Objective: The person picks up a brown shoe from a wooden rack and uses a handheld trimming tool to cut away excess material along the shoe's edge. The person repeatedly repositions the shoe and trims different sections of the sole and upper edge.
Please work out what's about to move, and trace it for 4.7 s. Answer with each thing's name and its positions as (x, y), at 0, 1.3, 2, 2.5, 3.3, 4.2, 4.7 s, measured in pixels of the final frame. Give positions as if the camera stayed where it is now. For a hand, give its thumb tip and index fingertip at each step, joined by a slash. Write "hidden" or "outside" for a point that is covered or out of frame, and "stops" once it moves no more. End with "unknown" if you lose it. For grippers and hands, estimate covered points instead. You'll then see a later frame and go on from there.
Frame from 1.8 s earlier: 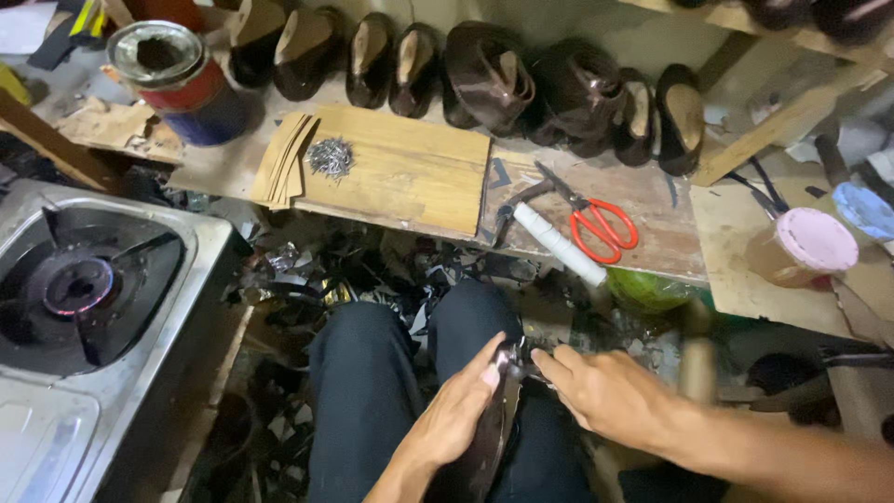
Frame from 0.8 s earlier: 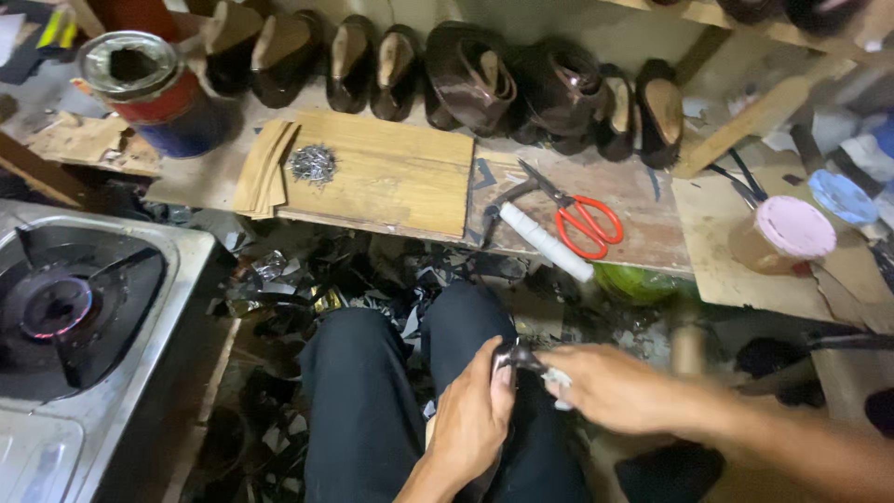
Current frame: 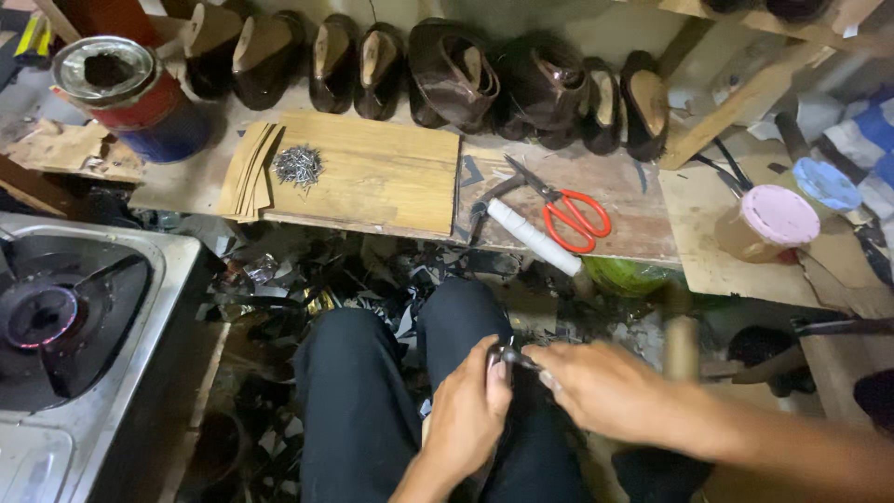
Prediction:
brown shoe on a last: (489, 412) (495, 420) (469, 417) (473, 442) (479, 445) (466, 472) (457, 466)
pincers with white-wrapped handles: (539, 372) (559, 418) (545, 412) (524, 419) (537, 414) (521, 420) (492, 418)
left hand: (496, 366)/(491, 339) (504, 409)/(493, 367) (482, 400)/(473, 360) (460, 391)/(467, 366) (476, 416)/(474, 376) (450, 396)/(452, 363) (427, 391)/(445, 363)
right hand: (552, 386)/(530, 353) (571, 435)/(560, 439) (521, 426)/(503, 398) (513, 438)/(508, 412) (524, 434)/(515, 425) (505, 443)/(505, 439) (477, 437)/(484, 438)

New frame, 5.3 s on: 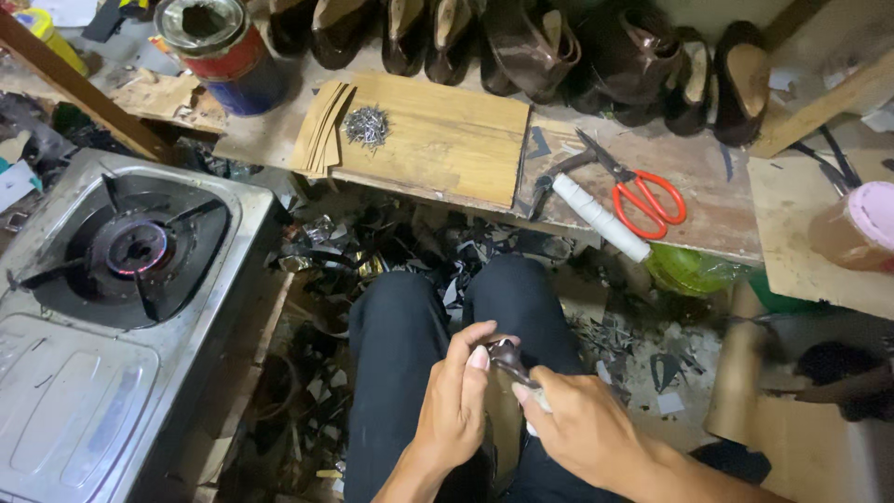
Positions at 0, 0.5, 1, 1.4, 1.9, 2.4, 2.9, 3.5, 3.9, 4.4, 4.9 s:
brown shoe on a last: (501, 426) (489, 415) (486, 374) (479, 342) (478, 339) (476, 342) (469, 342) (474, 346) (473, 344) (469, 341) (470, 351)
pincers with white-wrapped handles: (529, 390) (511, 382) (497, 408) stops
hammer with white-wrapped handle: (595, 215) (595, 215) (595, 215) (576, 175) (556, 298) (620, 295) (511, 306) (593, 339) (597, 317) (500, 304) (534, 318)
left hand: (478, 355)/(493, 327) (457, 345)/(473, 322) (469, 300)/(477, 294) (431, 265)/(483, 276) (433, 260)/(487, 288) (425, 269)/(476, 273) (411, 265)/(466, 263) stops
right hand: (519, 395)/(533, 395) (517, 391)/(523, 392) (558, 288)/(569, 265) (571, 190)/(575, 165) (528, 316)/(537, 291) (551, 311)/(537, 304) (497, 331)/(491, 302) (548, 333)/(530, 305) (552, 326)/(540, 321) (497, 325)/(494, 295) (531, 347)/(544, 326)

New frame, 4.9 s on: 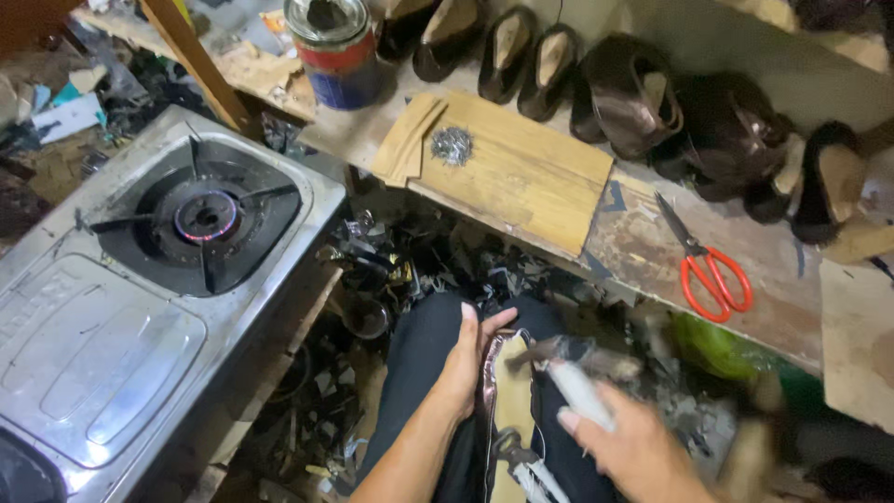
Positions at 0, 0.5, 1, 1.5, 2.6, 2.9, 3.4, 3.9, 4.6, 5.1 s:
brown shoe on a last: (511, 412) (512, 431) (504, 449) (518, 475) outside outside (556, 482) (530, 435) (519, 479) (542, 501)
pincers with white-wrapped handles: (528, 469) (528, 469) (552, 497) outside outside outside (608, 499) (565, 431) (541, 502) outside
hammer with white-wrapped handle: (581, 393) (650, 269) (666, 306) stops
left hand: (465, 309)/(517, 314) (522, 384)/(512, 362) (512, 393)/(505, 367) (525, 404)/(512, 400) outside/(577, 448) outside/(593, 456) (566, 485)/(557, 426) (496, 420)/(504, 358) (488, 469)/(507, 424) outside/(533, 457)
right hand: (574, 424)/(588, 402) (632, 312)/(644, 284) (575, 491)/(545, 481) outside/(572, 468) outside outside outside/(597, 461) (576, 453)/(558, 394) outside/(512, 472) outside

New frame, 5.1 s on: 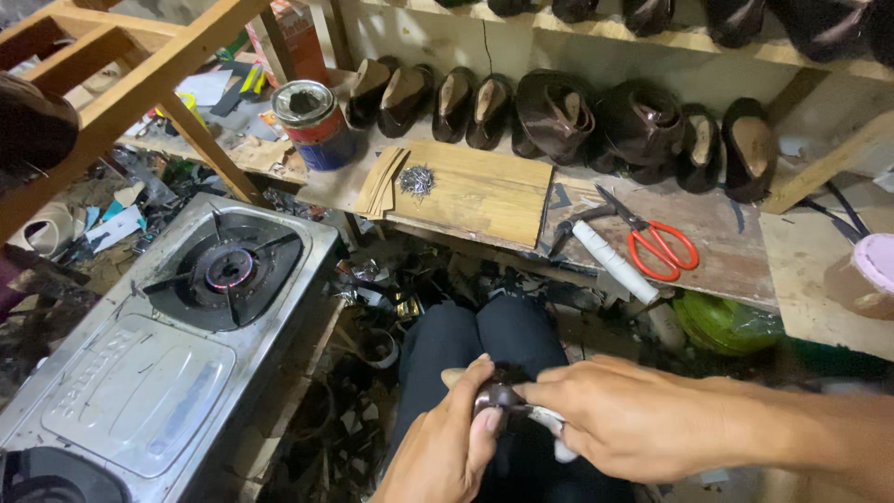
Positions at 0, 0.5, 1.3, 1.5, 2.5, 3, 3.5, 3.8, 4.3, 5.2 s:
brown shoe on a last: (494, 394) (471, 376) (482, 385) (477, 380) (477, 395) (458, 405) (463, 393) (487, 395) (469, 384) (476, 400)
pincers with white-wrapped handles: (541, 415) (501, 397) (531, 400) (508, 405) (499, 425) (476, 386) (518, 412) (534, 432) (492, 411) (507, 436)
left hand: (490, 415)/(484, 365) (449, 369)/(463, 341) (476, 410)/(474, 348) (457, 381)/(468, 348) (449, 389)/(455, 349) (435, 403)/(439, 361) (436, 400)/(432, 341) (481, 432)/(470, 359) (447, 384)/(453, 349) (457, 412)/(452, 372)
right hand: (562, 437)/(513, 415) (511, 409)/(489, 354) (553, 425)/(507, 367) (521, 423)/(498, 366) (499, 438)/(481, 387) (460, 394)/(453, 348) (506, 425)/(501, 438) (553, 459)/(496, 412) (501, 420)/(482, 369) (518, 463)/(492, 404)

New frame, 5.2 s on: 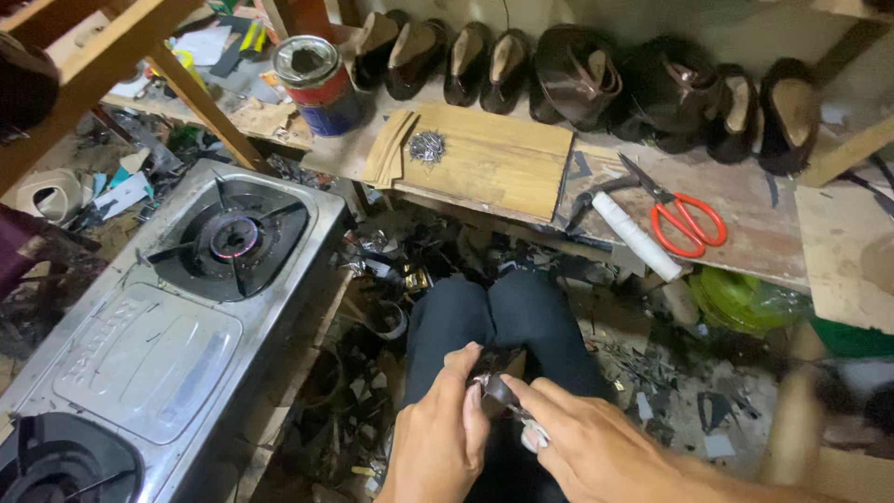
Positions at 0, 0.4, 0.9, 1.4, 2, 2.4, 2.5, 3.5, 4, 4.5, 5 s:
brown shoe on a last: (492, 380) (486, 382) (486, 388) (492, 395) (489, 402) (491, 396) (489, 394) (489, 392) (474, 379) (468, 368) (470, 369)
pincers with white-wrapped handles: (524, 418) (495, 422) (504, 447) (526, 473) (531, 472) (530, 459) (524, 461) (522, 471) (556, 436) (484, 418) (514, 461)
left hand: (473, 392)/(468, 351) (452, 395)/(459, 362) (462, 418)/(460, 380) (479, 441)/(477, 390) (463, 445)/(463, 399) (472, 436)/(467, 390) (467, 433)/(463, 389) (468, 449)/(469, 406) (439, 392)/(440, 373) (417, 372)/(427, 366) (440, 396)/(437, 377)
right hand: (535, 445)/(509, 384) (502, 431)/(488, 372) (509, 461)/(501, 407) (539, 495)/(521, 436) (542, 500)/(522, 497) (522, 475)/(515, 465) (513, 470)/(499, 447) (517, 483)/(527, 483) (525, 457)/(518, 445) (476, 436)/(485, 427) (508, 472)/(489, 445)

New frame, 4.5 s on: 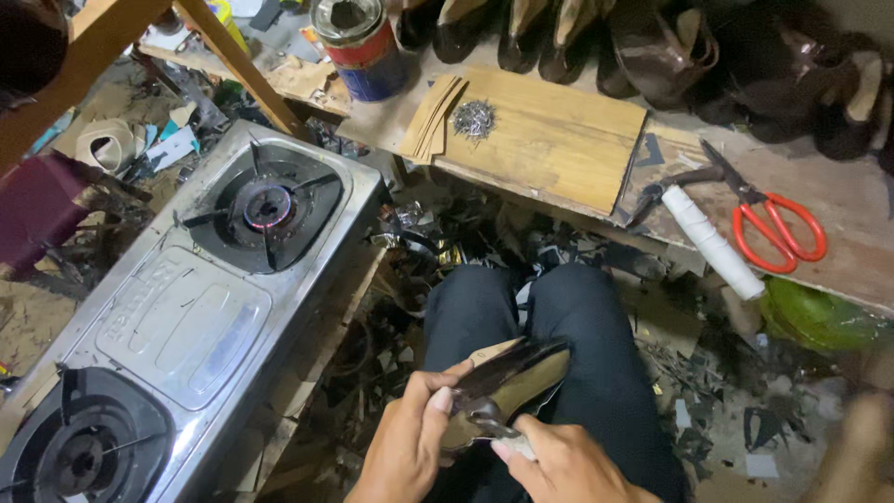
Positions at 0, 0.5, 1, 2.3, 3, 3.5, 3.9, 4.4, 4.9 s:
brown shoe on a last: (503, 391) (505, 396) (509, 418) hidden (547, 362) (547, 364) (544, 352) (542, 347) (544, 343)
pincers with white-wrapped handles: (514, 442) (543, 490) (548, 502) (551, 118) (565, 140) stops
hammer with white-wrapped handle: (710, 240) (710, 240) (710, 240) (710, 240) (708, 212) (666, 387) (768, 434) (603, 340) (618, 312)
left hand: (445, 390)/(457, 382) (468, 423)/(466, 399) (482, 448)/(478, 416) (471, 362)/(465, 373) (552, 313)/(537, 307) (560, 283)/(559, 285) (536, 263)/(554, 280) (535, 253)/(557, 277) (527, 250)/(556, 275)
right hand: (505, 463)/(515, 451) (536, 502)/(517, 466) outside/(535, 471) (541, 131)/(557, 99) (714, 238)/(735, 201) (633, 396)/(625, 368) (796, 399)/(696, 418) (606, 355)/(609, 337) (615, 335)/(623, 334)

